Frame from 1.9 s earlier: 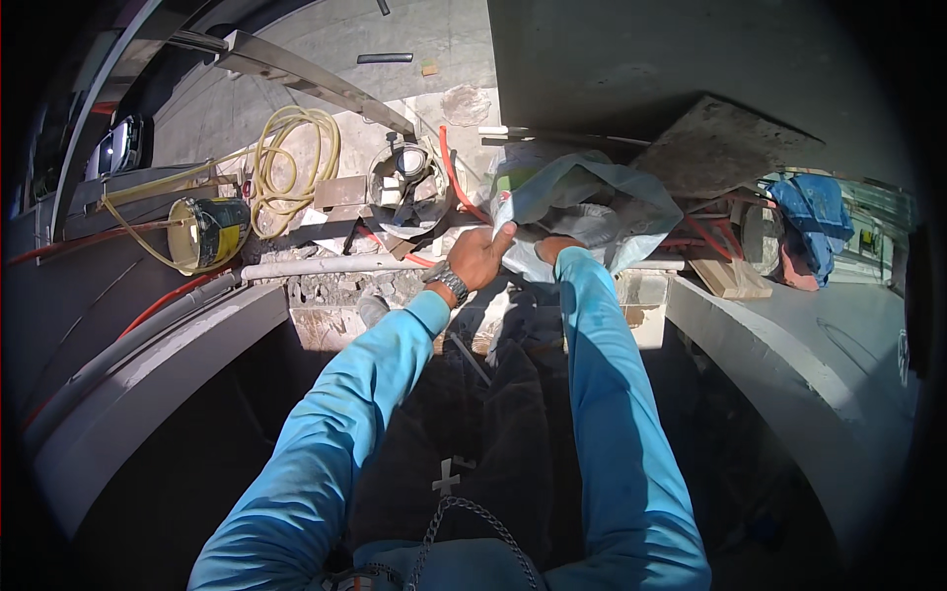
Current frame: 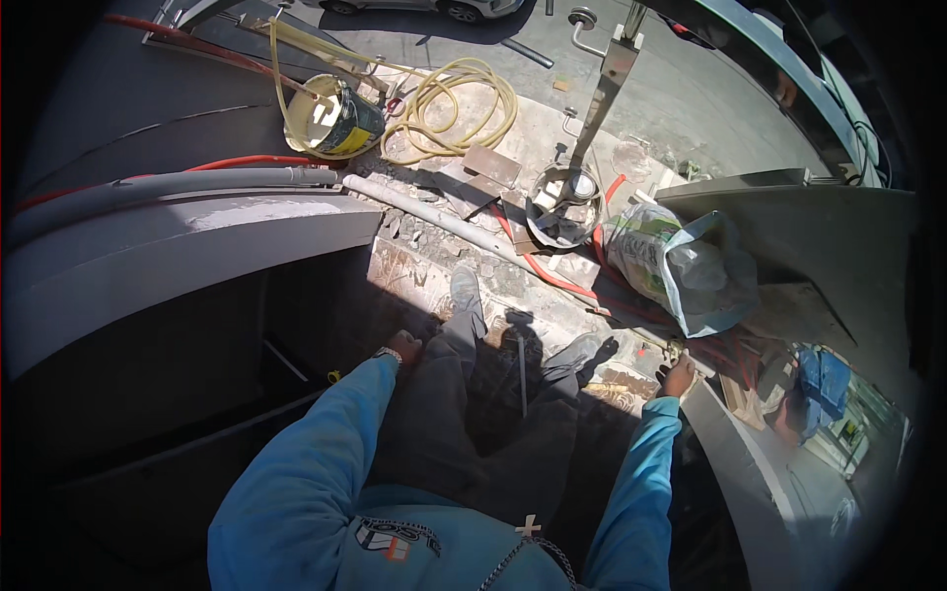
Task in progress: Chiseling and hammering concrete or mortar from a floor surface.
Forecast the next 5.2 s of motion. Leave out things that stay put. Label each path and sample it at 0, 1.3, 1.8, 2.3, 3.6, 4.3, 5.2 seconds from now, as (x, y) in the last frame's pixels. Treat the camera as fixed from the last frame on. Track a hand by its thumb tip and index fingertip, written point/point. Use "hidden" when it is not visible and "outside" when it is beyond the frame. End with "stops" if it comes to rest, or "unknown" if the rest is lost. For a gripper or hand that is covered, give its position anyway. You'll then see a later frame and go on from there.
brown tile piece: (462, 194) (455, 185) (458, 186) (461, 195) (726, 282) hidden hidden
mortar-stained brown tile piece: (519, 229) (519, 222) (514, 224) (515, 232) (744, 392) hidden hidden
left hand: (427, 339)/(416, 340) (477, 193)/(454, 201) (461, 202)/(450, 205) (460, 209)/(450, 216) (662, 297)/(660, 293) (654, 282)/(655, 282) (495, 190)/(474, 184)
right hand: (686, 352)/(678, 354) (533, 232)/(542, 238) (522, 237)/(521, 240) (517, 253)/(519, 252) (730, 418)/(724, 408) (703, 298)/(703, 298) (590, 270)/(616, 274)

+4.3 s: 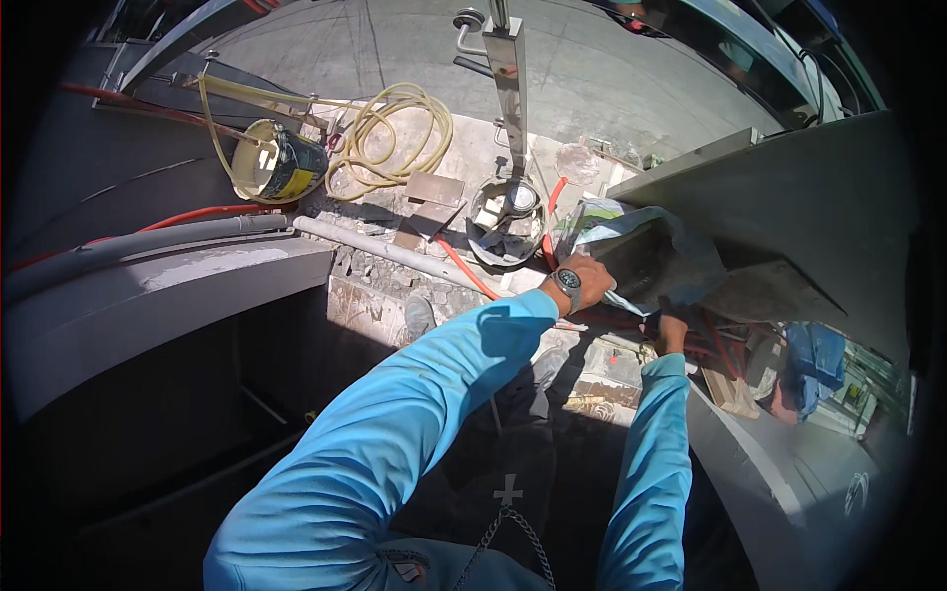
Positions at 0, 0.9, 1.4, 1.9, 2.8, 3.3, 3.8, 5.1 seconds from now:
green and white printed sack: (644, 259) (629, 262) (629, 262) (629, 262) (629, 262) (629, 262) (629, 262) (622, 254)
brown tile piece: (429, 219) (441, 218) (430, 290) (611, 424) hidden hidden hidden hidden
mortar-stained brown tile piece: (521, 281) (529, 284) (509, 312) (647, 371) hidden hidden hidden hidden
rectangular brown tile piece: (435, 189) (435, 189) (435, 189) (435, 189) (435, 189) (426, 187) (420, 226) hidden
flat gray mortar chunk: hidden (376, 216) (376, 216) (376, 216) (376, 216) (381, 214) (383, 236) hidden
left hand: (597, 290)/(601, 290) (438, 215)/(417, 211) (423, 296)/(425, 300) (577, 387)/(580, 392) (385, 231)/(371, 221) (388, 214)/(368, 216) (386, 246)/(375, 242) (595, 317)/(594, 316)
right hand: (662, 296)/(663, 297) (544, 283)/(573, 284) (532, 328)/(529, 325) (670, 414)/(671, 398) (457, 243)/(466, 230) (444, 195)/(450, 168) (439, 240)/(445, 236) (674, 301)/(681, 294)

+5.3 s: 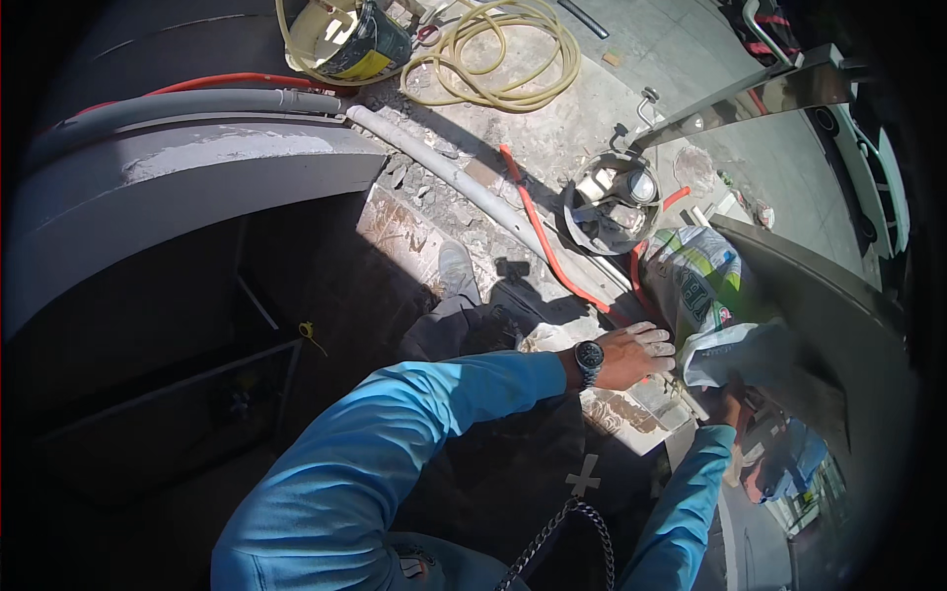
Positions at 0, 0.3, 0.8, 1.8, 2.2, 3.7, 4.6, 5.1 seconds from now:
green and white printed sack: (710, 303) (712, 316) (715, 326) (710, 330) (716, 324) stops
small white stick-shaped piece: hidden hidden hidden hidden hidden hidden (502, 512) (412, 551)
left hand: (644, 366)/(664, 352) (506, 217)/(500, 204) (493, 173)/(481, 171) (711, 378)/(695, 354) (401, 391)/(388, 377) (336, 498)/(342, 498) (294, 454)/(298, 452) (246, 342)/(245, 346)
right hand: (728, 371)/(730, 363) (705, 383)/(706, 378) (688, 388)/(683, 384) (685, 411)/(666, 418) (616, 493)/(611, 498) (288, 411)/(299, 413) (480, 530)/(484, 530) (411, 551)/(408, 550)

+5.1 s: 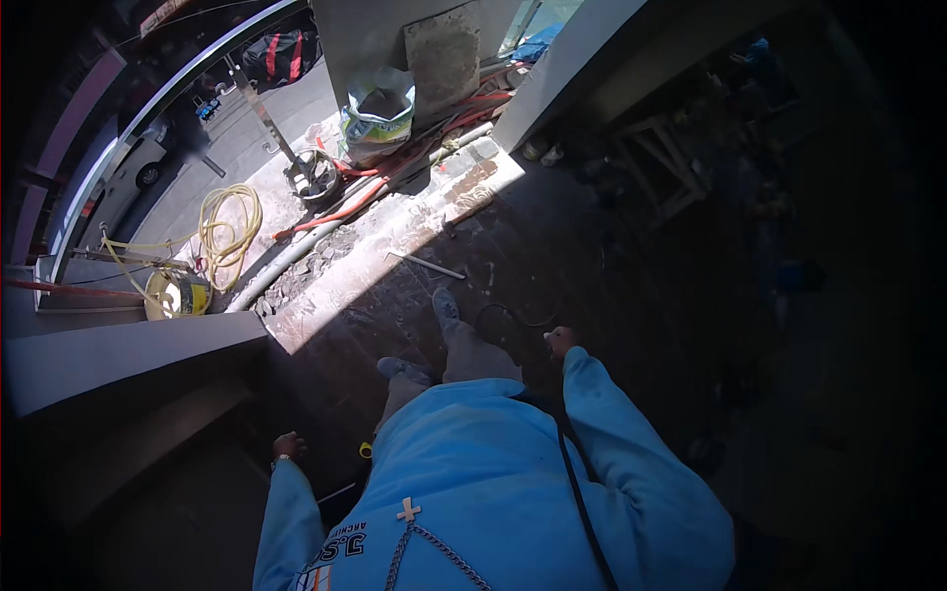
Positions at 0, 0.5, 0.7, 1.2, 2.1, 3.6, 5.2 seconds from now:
short white pipe: (426, 264) (426, 264) (426, 264) (426, 264) (426, 264) (426, 264) (313, 264)
claw hammer with wooden handle: (468, 213) (468, 213) (468, 213) (468, 213) (468, 213) (468, 213) (423, 244)
small white stick-shaped piece: (547, 335) (524, 353) (525, 328) (528, 303) (469, 344) hidden hidden
left hand: (297, 430)/(300, 433) (322, 319)/(322, 321) (318, 357)/(318, 361) (331, 382)/(332, 384) (296, 344)/(295, 349) (424, 274)/(420, 281) (322, 260)/(318, 262)
right hand: (542, 332)/(545, 339) (522, 347)/(523, 355) (521, 323)/(523, 331) (524, 300)/(528, 307) (506, 361)/(507, 367) (466, 287)/(468, 284) (426, 255)/(427, 255)

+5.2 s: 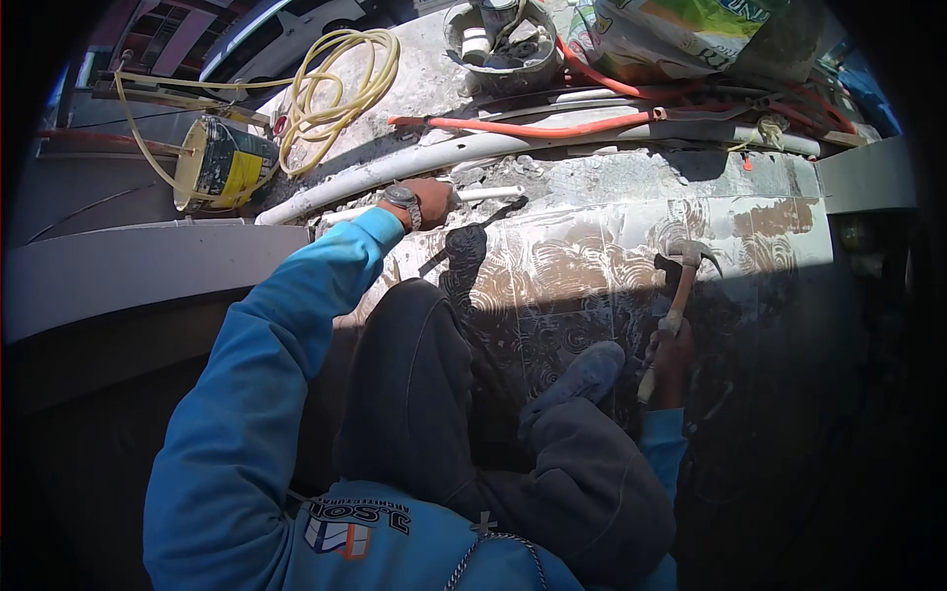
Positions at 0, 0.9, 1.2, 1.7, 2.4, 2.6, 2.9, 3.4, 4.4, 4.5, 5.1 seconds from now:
short white pipe: (429, 202) (431, 179) (424, 183) (422, 203) (424, 202) (425, 198) (424, 206) (424, 230) (415, 203) stops
claw hammer with wooden handle: (679, 303) (539, 239) (530, 238) (618, 173) (542, 237) (567, 201) (546, 224) (582, 232) (594, 201) (556, 233) (555, 222)
left hand: (449, 206)/(441, 204) (449, 193)/(450, 186) (445, 196)/(443, 191) (445, 209)/(448, 204) (457, 207)/(449, 203) (461, 203)/(448, 200) (456, 211)/(448, 207) (436, 228)/(430, 226) (443, 210)/(444, 208) stops
right hand: (662, 320)/(665, 320) (547, 227)/(543, 241) (532, 232)/(529, 245) (604, 197)/(597, 212) (539, 230)/(540, 243) (550, 223)/(547, 234) (539, 230)/(538, 245) (572, 254)/(573, 266) (563, 233)/(559, 241) (541, 248)/(541, 260) (550, 239)/(547, 252)

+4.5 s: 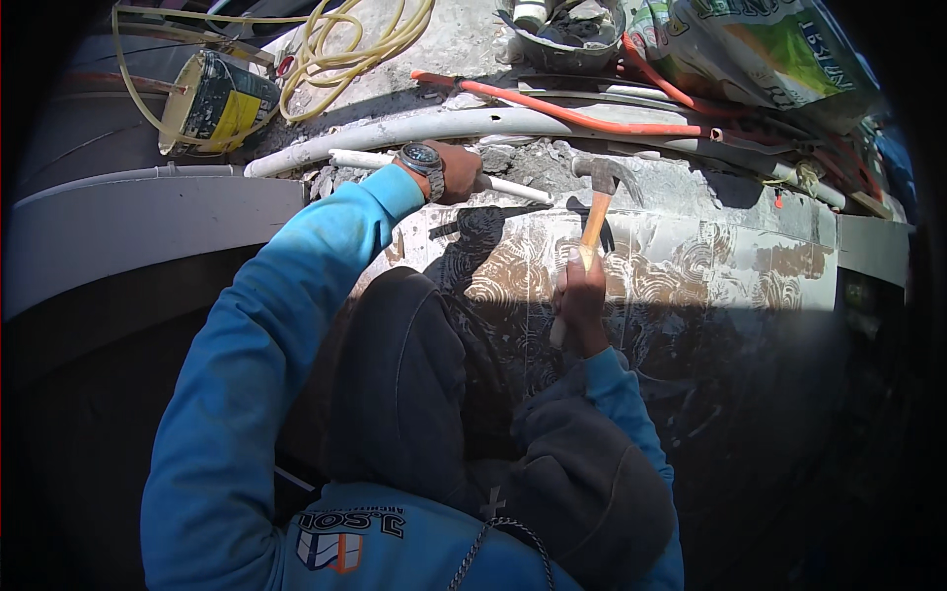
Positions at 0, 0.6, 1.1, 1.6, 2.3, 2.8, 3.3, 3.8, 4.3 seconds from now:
short white pipe: (441, 173) (444, 172) (435, 224) (466, 159) (441, 185) (437, 172) (445, 165) (424, 193) (417, 184)
claw hammer with wooden handle: (590, 236) (594, 225) (623, 226) (644, 242) (663, 230) (584, 220) (625, 203) (651, 212) (623, 199)
left hand: (471, 186)/(469, 181) (473, 187)/(471, 180) (442, 225)/(445, 214) (495, 179)/(500, 176) (464, 191)/(461, 187) (464, 184)/(461, 177) (476, 181)/(465, 174) (450, 198)/(451, 193) (449, 187)/(446, 183)
right hand: (573, 250)/(569, 261) (586, 244)/(578, 256) (610, 251)/(602, 266) (625, 267)/(615, 274) (633, 264)/(636, 269) (574, 228)/(574, 237) (594, 222)/(588, 232) (634, 224)/(628, 236) (597, 223)/(594, 235)

